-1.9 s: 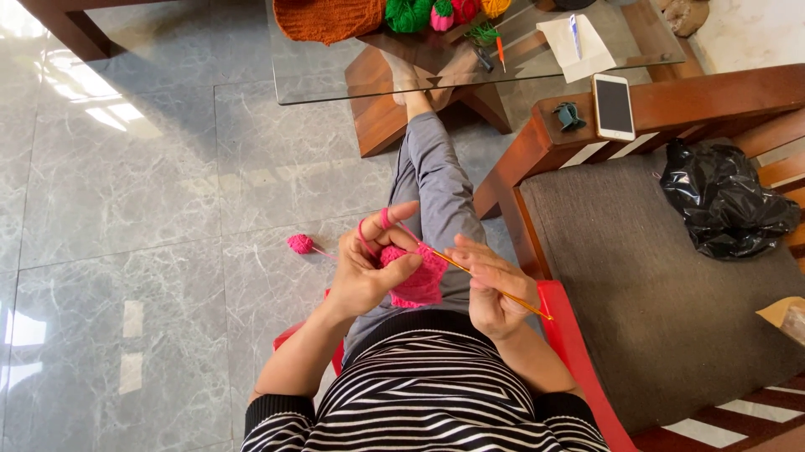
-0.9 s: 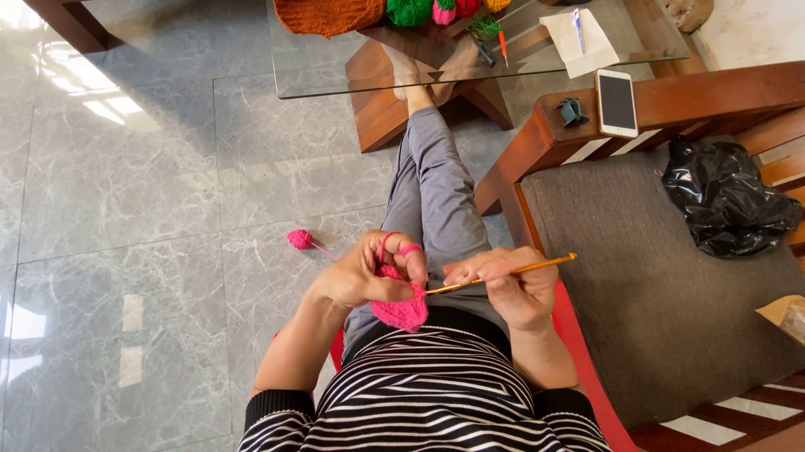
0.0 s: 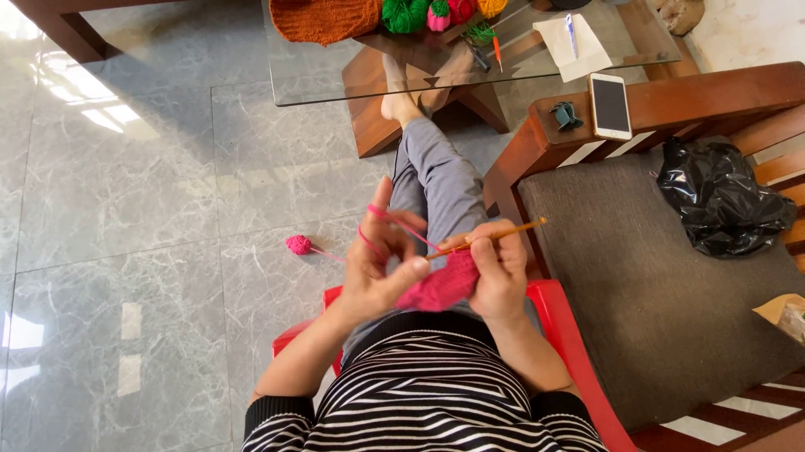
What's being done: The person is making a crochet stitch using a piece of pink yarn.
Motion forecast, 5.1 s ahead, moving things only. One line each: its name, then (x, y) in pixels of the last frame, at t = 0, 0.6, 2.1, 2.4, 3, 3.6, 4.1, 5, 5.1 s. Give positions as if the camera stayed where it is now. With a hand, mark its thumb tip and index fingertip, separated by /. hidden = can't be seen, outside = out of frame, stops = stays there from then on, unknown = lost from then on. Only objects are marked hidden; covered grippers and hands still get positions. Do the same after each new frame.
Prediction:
gold crochet hook: (485, 240) (461, 188) (430, 186) (430, 190) (387, 259) (377, 237) (430, 221) (402, 245) (427, 243)
pink crocheted piece: (443, 284) (415, 242) (361, 256) (362, 258) (346, 248) (341, 260) (351, 275) (353, 286) (349, 288)
left hand: (429, 262)/(381, 178) (379, 272)/(332, 148) (358, 227)/(343, 195) (365, 234)/(343, 193) (351, 222)/(315, 189) (337, 221)/(298, 177) (349, 254)/(327, 192) (364, 260)/(326, 194) (360, 255)/(325, 195)
right hand: (479, 240)/(474, 242) (445, 187)/(446, 187) (431, 185)/(425, 183) (429, 189)/(424, 187) (364, 247)/(371, 243) (367, 241)/(362, 233) (430, 219)/(426, 220) (387, 247)/(385, 240) (410, 245)/(404, 239)

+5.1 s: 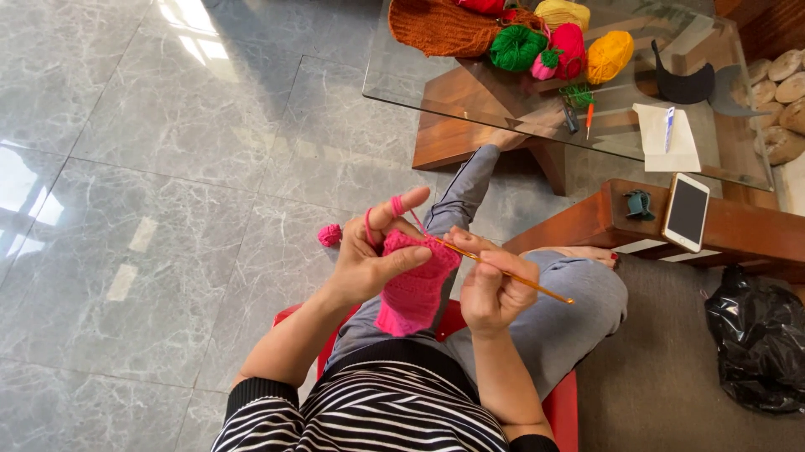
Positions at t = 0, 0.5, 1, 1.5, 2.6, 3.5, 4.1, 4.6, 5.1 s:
gold crochet hook: (506, 271) (492, 243) (482, 243) (498, 274) (465, 256) (512, 275) (476, 253) (467, 277) (503, 244)
pink crocheted piece: (415, 284) (410, 297) (431, 289) (445, 316) (417, 283) (400, 311) (419, 263) (431, 272) (434, 279)
left hand: (436, 258)/(426, 191) (422, 273)/(432, 238) (443, 281)/(434, 245) (421, 262)/(384, 264) (438, 264)/(394, 161) (417, 302)/(461, 243) (435, 248)/(411, 186) (447, 256)/(434, 199) (449, 280)/(455, 223)
right hand: (489, 267)/(483, 259) (495, 244)/(486, 242) (481, 243)/(470, 244) (503, 269)/(493, 271) (453, 253)/(452, 246) (501, 281)/(499, 275) (472, 253)/(470, 252) (453, 264)/(462, 265) (502, 245)/(491, 245)

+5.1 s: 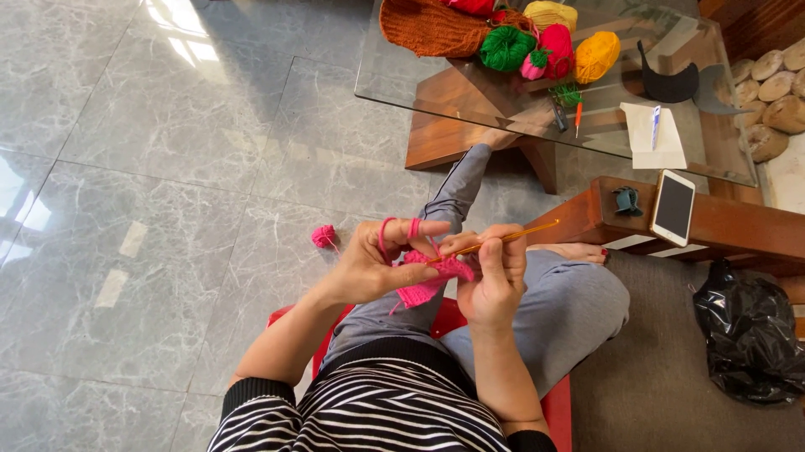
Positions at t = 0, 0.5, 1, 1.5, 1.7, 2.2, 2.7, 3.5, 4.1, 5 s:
gold crochet hook: (496, 241) (504, 251) (476, 281) (455, 286) (455, 274) (481, 290) (484, 246) (448, 267) (499, 271) (445, 265)
pink crocheted piece: (428, 276) (427, 284) (427, 278) (415, 266) (419, 272) (410, 274) (419, 279) (410, 268) (401, 287) (413, 285)
left hand: (443, 277)/(448, 220) (434, 279)/(445, 234) (433, 249)/(437, 228) (435, 243)/(424, 187) (446, 252)/(433, 194) (425, 251)/(426, 205) (430, 258)/(420, 230) (424, 257)/(392, 170) (421, 262)/(423, 185) (429, 257)/(396, 179)
right hand: (495, 242)/(484, 242) (497, 252)/(494, 248) (459, 266)/(468, 263) (438, 265)/(447, 263) (439, 255)/(447, 254) (463, 280)/(463, 277) (471, 244)/(475, 245) (429, 259)/(434, 258) (486, 263)/(485, 270) (431, 259)/(435, 261)

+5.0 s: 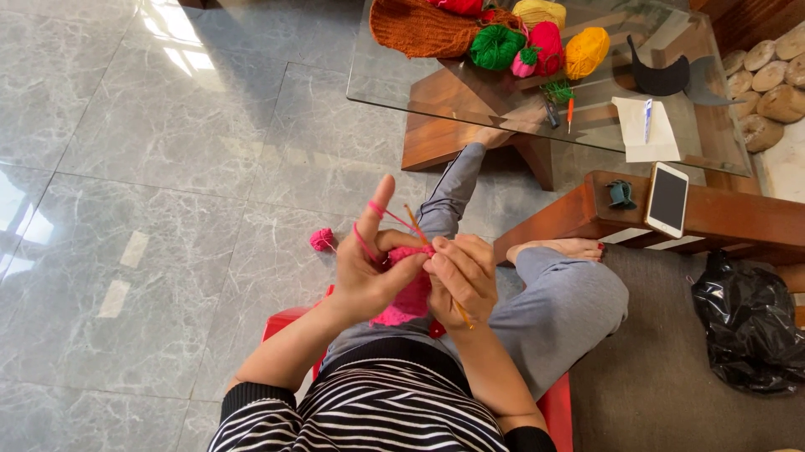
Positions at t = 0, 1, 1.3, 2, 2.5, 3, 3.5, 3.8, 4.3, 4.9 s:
gold crochet hook: (438, 265) (496, 272) (481, 252) (479, 245) (496, 247) (490, 244) (466, 249) (486, 245) (470, 253) (465, 271)
pink crocheted piece: (406, 286) (382, 308) (391, 299) (428, 269) (407, 300) (403, 298) (421, 275) (428, 280) (439, 299) (420, 283)
left hand: (422, 258)/(387, 181) (404, 289)/(438, 244) (424, 284)/(432, 232) (442, 259)/(421, 194) (425, 288)/(438, 215) (425, 281)/(441, 225) (441, 262)/(411, 192) (404, 254)/(402, 254) (414, 249)/(399, 174) (434, 255)/(417, 192)
right hand: (424, 260)/(427, 262) (488, 276)/(486, 270) (481, 252)/(477, 251) (475, 242)/(473, 242) (496, 248)/(494, 246) (493, 243)/(488, 242) (460, 247)/(459, 247) (494, 238)/(491, 240) (477, 248)/(473, 250) (451, 259)/(455, 250)

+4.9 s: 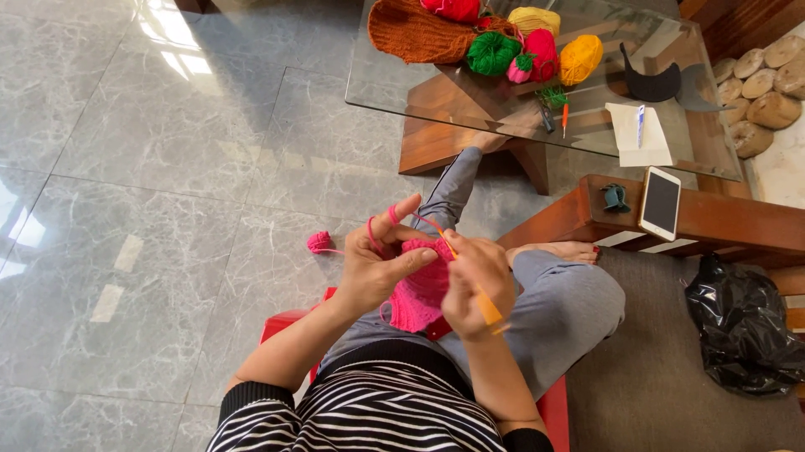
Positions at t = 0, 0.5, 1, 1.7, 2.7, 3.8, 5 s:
gold crochet hook: (465, 272) (480, 240) (498, 243) (471, 276) (471, 291) (440, 265) (487, 251)
pink crocheted piece: (420, 285) (422, 279) (417, 284) (422, 280) (408, 283) (409, 291) (404, 300)
left hand: (434, 257)/(417, 195) (434, 260)/(431, 213) (428, 265)/(428, 225) (432, 241)/(434, 223) (412, 240)/(405, 216) (429, 253)/(382, 180) (419, 272)/(426, 207)
right hand: (452, 261)/(455, 252) (493, 239)/(488, 236) (501, 241)/(497, 238) (455, 263)/(462, 262) (457, 281)/(454, 278) (427, 259)/(433, 260) (489, 251)/(488, 249)

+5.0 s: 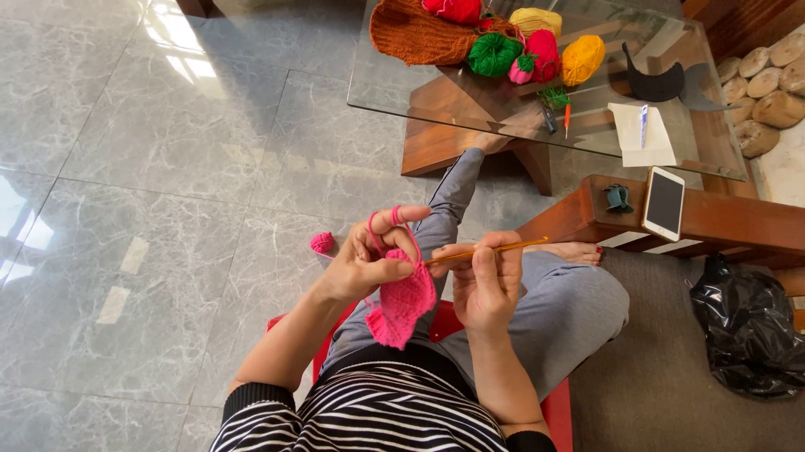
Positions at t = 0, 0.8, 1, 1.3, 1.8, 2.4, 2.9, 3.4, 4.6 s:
gold crochet hook: (485, 251) (457, 253) (439, 263) (453, 254) (491, 272) (489, 257) (465, 249) (528, 260) (486, 270)
pink crocheted piece: (402, 300) (419, 275) (411, 278) (403, 288) (391, 289) (391, 305) (429, 265) (462, 314) (437, 265)
left hand: (417, 271)/(425, 207) (433, 262)/(400, 180) (427, 257)/(391, 185) (422, 260)/(390, 180) (409, 268)/(422, 211) (416, 291)/(431, 245) (437, 264)/(420, 200) (404, 234)/(383, 251) (438, 265)/(425, 200)
right hand: (488, 251)/(487, 248) (452, 254)/(451, 254) (427, 259)/(427, 261) (443, 254)/(443, 248) (483, 272)/(479, 266) (491, 257)/(485, 255) (463, 247)/(460, 248) (542, 255)/(533, 257) (480, 259)/(475, 267)

